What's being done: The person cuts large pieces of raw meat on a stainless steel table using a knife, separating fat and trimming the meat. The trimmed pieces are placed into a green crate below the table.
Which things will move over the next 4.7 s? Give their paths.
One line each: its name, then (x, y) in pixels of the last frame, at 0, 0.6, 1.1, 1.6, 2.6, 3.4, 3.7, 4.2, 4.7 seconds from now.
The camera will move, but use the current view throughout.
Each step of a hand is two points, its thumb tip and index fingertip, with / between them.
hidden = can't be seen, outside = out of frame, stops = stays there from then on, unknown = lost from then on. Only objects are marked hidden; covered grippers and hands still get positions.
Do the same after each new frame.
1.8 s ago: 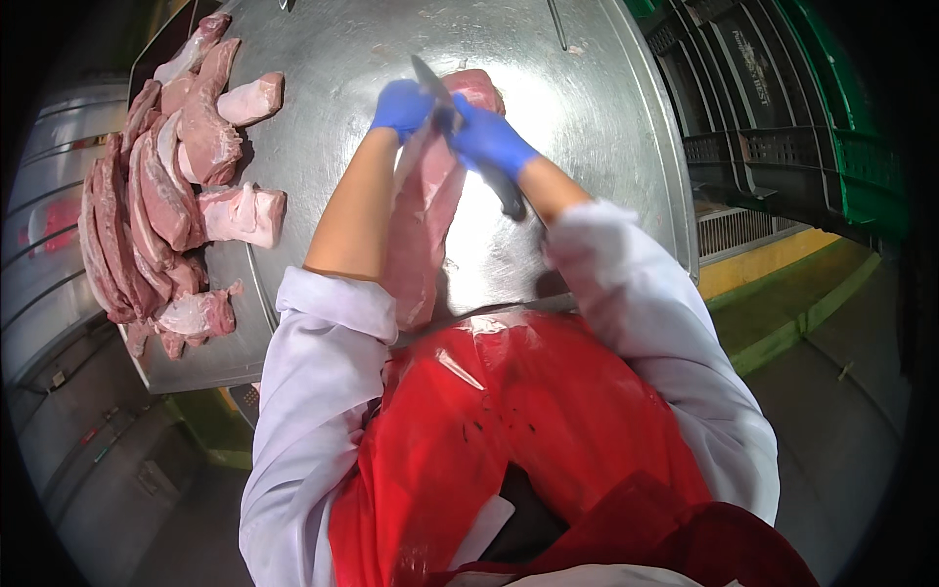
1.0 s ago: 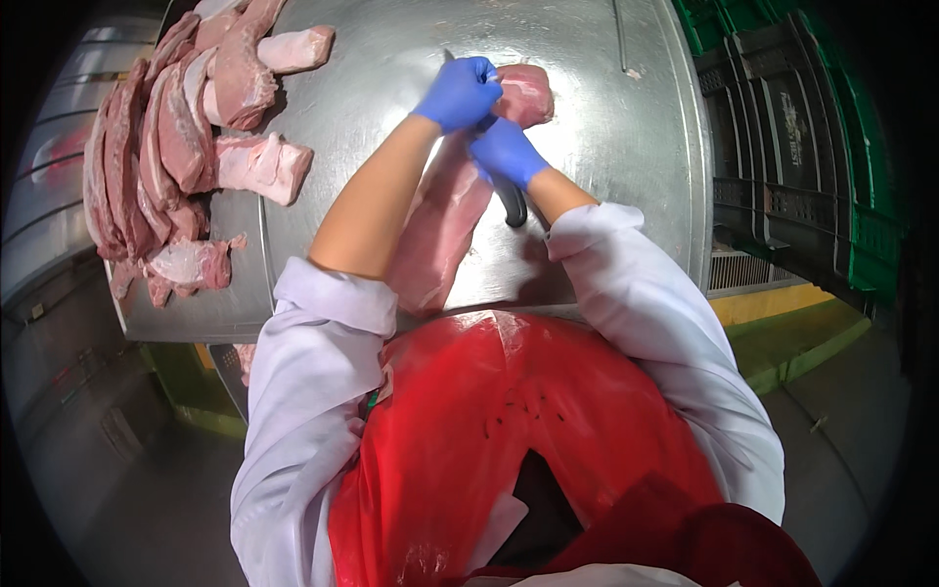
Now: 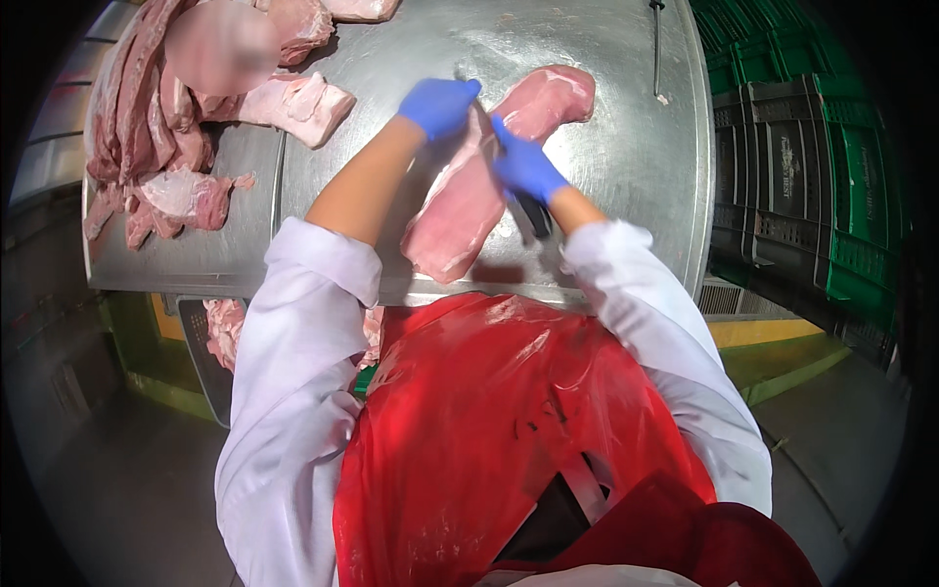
large black-handled knife: (499, 158) (494, 214) (396, 293) (501, 142) (678, 257) (681, 249) (657, 262) (610, 231) (612, 233)
pink pork loin: (487, 173) (493, 173) (492, 172) (487, 169) (554, 148) (772, 66) hidden hidden hidden
fat-capped pork loin: (282, 103) (282, 103) (282, 103) (282, 103) (282, 103) (282, 103) (282, 93) (277, 96) (286, 123)
strip of trimmed fat: (472, 132) (453, 161) (295, 336) hidden hidden hidden hidden hidden hidden
left hand: (460, 114)/(467, 101) (434, 119)/(442, 102) (235, 369)/(223, 353) (442, 258)/(420, 227) (599, 86)/(560, 28) (650, 28)/outside (317, 116)/(330, 69) (332, 108)/(339, 76) (346, 151)/(361, 117)
right hand: (499, 160)/(499, 115) (497, 222)/(481, 176) (426, 292)/(385, 264) (513, 160)/(502, 117) (669, 293)/(691, 259) (671, 291)/(691, 256) (650, 304)/(668, 266) (602, 283)/(626, 241) (602, 280)/(628, 235)

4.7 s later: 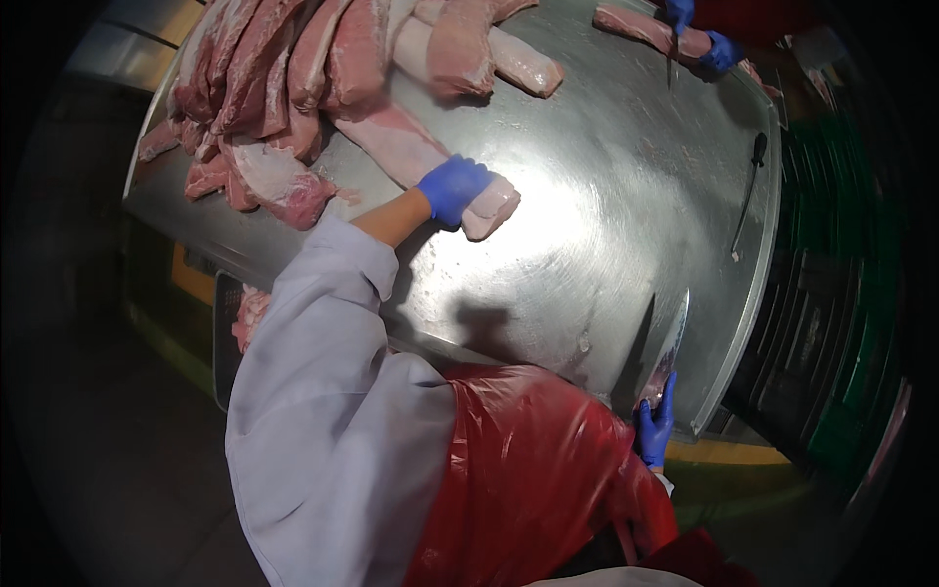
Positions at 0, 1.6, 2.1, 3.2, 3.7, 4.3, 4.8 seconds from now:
large black-handled knife: (663, 367) (663, 298) (693, 364) (604, 372) (619, 363) (710, 369) (680, 267)
fat-capped pork loin: (411, 154) (541, 251) (615, 255) (655, 299) (642, 293) (651, 262) (632, 285)
strip of trimmed fat: hidden hidden hidden (642, 405) (425, 392) hidden hidden
left hand: (464, 211)/(489, 185) (531, 262)/(501, 233) (601, 312)/(608, 296) (698, 372)/(685, 374) (366, 470)/(355, 459) (534, 314)/(541, 274) (599, 295)/(602, 246)
right hand: (644, 403)/(674, 372) (654, 323)/(666, 292) (677, 384)/(693, 364) (621, 390)/(609, 349) (621, 381)/(617, 336) (695, 391)/(709, 370) (675, 285)/(700, 253)

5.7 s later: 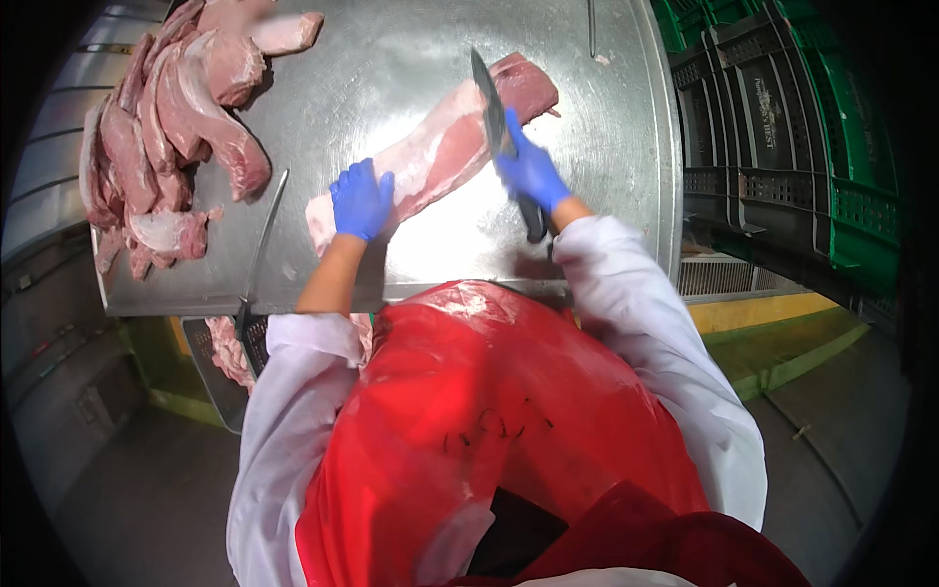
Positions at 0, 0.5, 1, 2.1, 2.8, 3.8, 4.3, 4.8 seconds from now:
large black-handled knife: (499, 132) (561, 131) (483, 162) (442, 191) (383, 204) (331, 273) (458, 129) (501, 116)
fat-capped pork loin: (433, 154) (448, 159) (429, 166) (426, 140) (423, 138) (403, 161) stops
strip of trimmed fat: hidden hidden hidden (415, 115) (355, 167) (190, 368) (239, 417) hidden
left hand: (389, 181)/(368, 166) (473, 119)/(455, 115) (454, 101)/(439, 108) (419, 70)/(426, 73) (368, 58)/(364, 62) (83, 353)/(91, 350) (162, 472)/(162, 466) (310, 200)/(297, 184)
right hand: (509, 178)/(514, 130) (551, 161)/(569, 113) (483, 165)/(483, 123) (452, 206)/(442, 158) (383, 222)/(387, 174) (337, 284)/(326, 241) (455, 147)/(472, 98) (492, 118)/(504, 99)

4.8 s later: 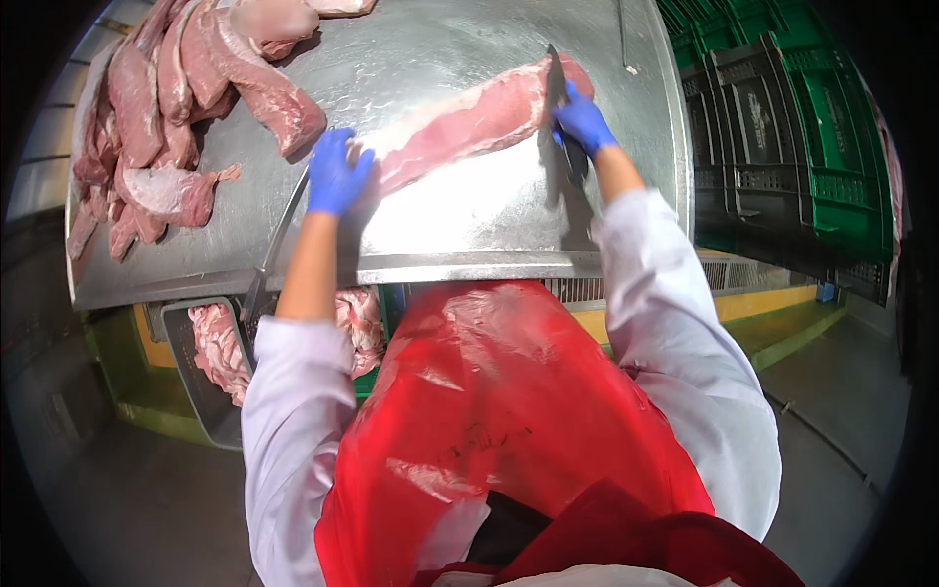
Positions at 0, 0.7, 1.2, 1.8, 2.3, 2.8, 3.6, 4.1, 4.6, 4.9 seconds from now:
large black-handled knife: (558, 106) (605, 120) (529, 131) (501, 100) (500, 173) (458, 153) (421, 228) (401, 247) (365, 260) (471, 256)
fat-capped pork loin: (458, 126) (481, 137) (447, 153) (434, 161) (451, 163) (448, 150) (458, 148) (459, 152) stops
strip of trimmed fat: hidden hidden hidden (492, 75) (488, 61) (475, 70) (393, 146) (224, 276) (153, 362) (217, 426)
left hand: (367, 151)/(352, 133) (517, 80)/(492, 75) (491, 75)/(485, 82) (496, 54)/(494, 61) (483, 19)/(486, 25) outside outside unknown
right hand: (552, 106)/(559, 93) (596, 140)/(617, 110) (537, 148)/(530, 120) (497, 107)/(496, 78) (510, 187)/(498, 144) (457, 160)/(450, 116) (429, 236)/(412, 198) (415, 250)/(391, 209) (403, 262)/(365, 239) (495, 246)/(453, 225)

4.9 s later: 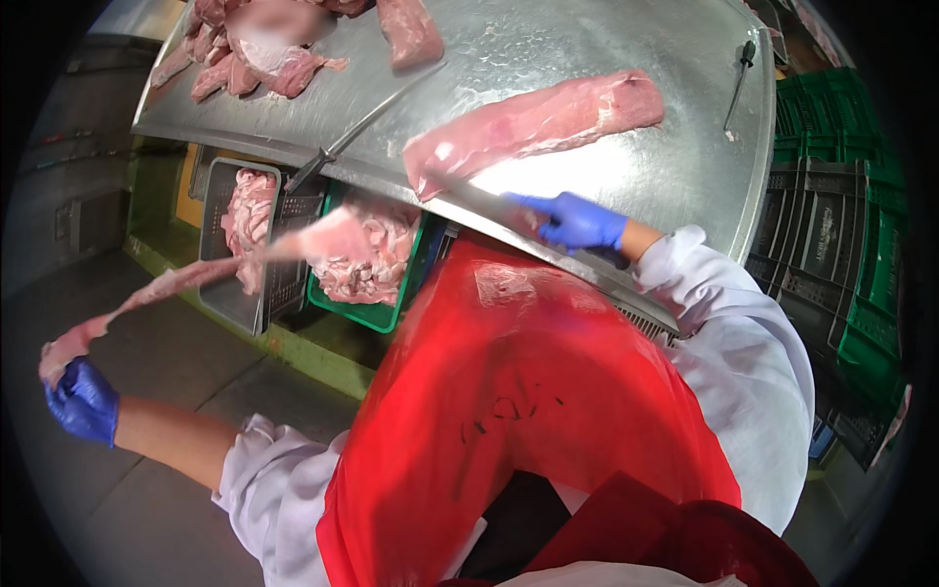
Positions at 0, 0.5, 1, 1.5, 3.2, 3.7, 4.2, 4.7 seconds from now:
large black-handled knife: (514, 217) (540, 134) (617, 258) (702, 277) (649, 240) (688, 280) (687, 213) (669, 202)
fat-capped pork loin: (536, 123) (535, 124) (617, 127) (617, 127) hidden hidden hidden hidden
long curved pork loin: (408, 26) (408, 26) hidden hidden outside (649, 95) (692, 159) (694, 160)
left hand: (59, 351)/(52, 333) (488, 157)/(487, 123) (431, 90)/(438, 79) (689, 73)/(669, 41) (426, 13)/(438, 10) (558, 127)/(582, 86) (604, 146)/(606, 127) (612, 144)/(613, 131)
right hand: (539, 219)/(509, 184) (553, 180)/(553, 130) (607, 286)/(629, 243) (688, 308)/(713, 279) (635, 280)/(661, 249) (672, 285)/(698, 276) (675, 238)/(702, 212) (661, 215)/(689, 189)

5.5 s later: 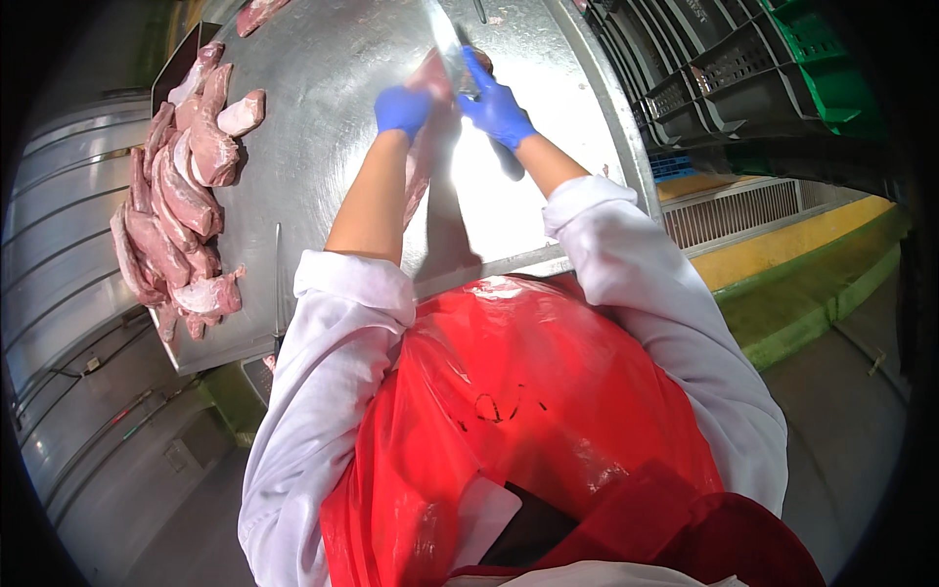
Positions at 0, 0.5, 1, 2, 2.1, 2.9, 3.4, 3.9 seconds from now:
large black-handled knife: (462, 73) (428, 83) (462, 159) (431, 223) (429, 225) (361, 234) (367, 292) (327, 246)
long curved pork loin: (425, 139) (417, 154) (416, 160) (414, 144) (414, 142) (399, 152) (374, 197) (363, 189)
strip of trimmed fat: hidden hidden (408, 100) (357, 140) (353, 144) (281, 319) (235, 418) hidden
left hand: (427, 93)/(418, 103) (421, 88)/(417, 96) (403, 82)/(404, 86) (336, 75)/(342, 80) (329, 78)/(335, 83) (183, 250)/(189, 265) (156, 414)/(164, 420) unknown
right hand: (461, 97)/(467, 49) (441, 111)/(432, 71) (456, 152)/(447, 120) (412, 208)/(399, 166) (414, 212)/(400, 169) (383, 261)/(368, 222) (356, 300)/(349, 257) (339, 266)/(328, 221)

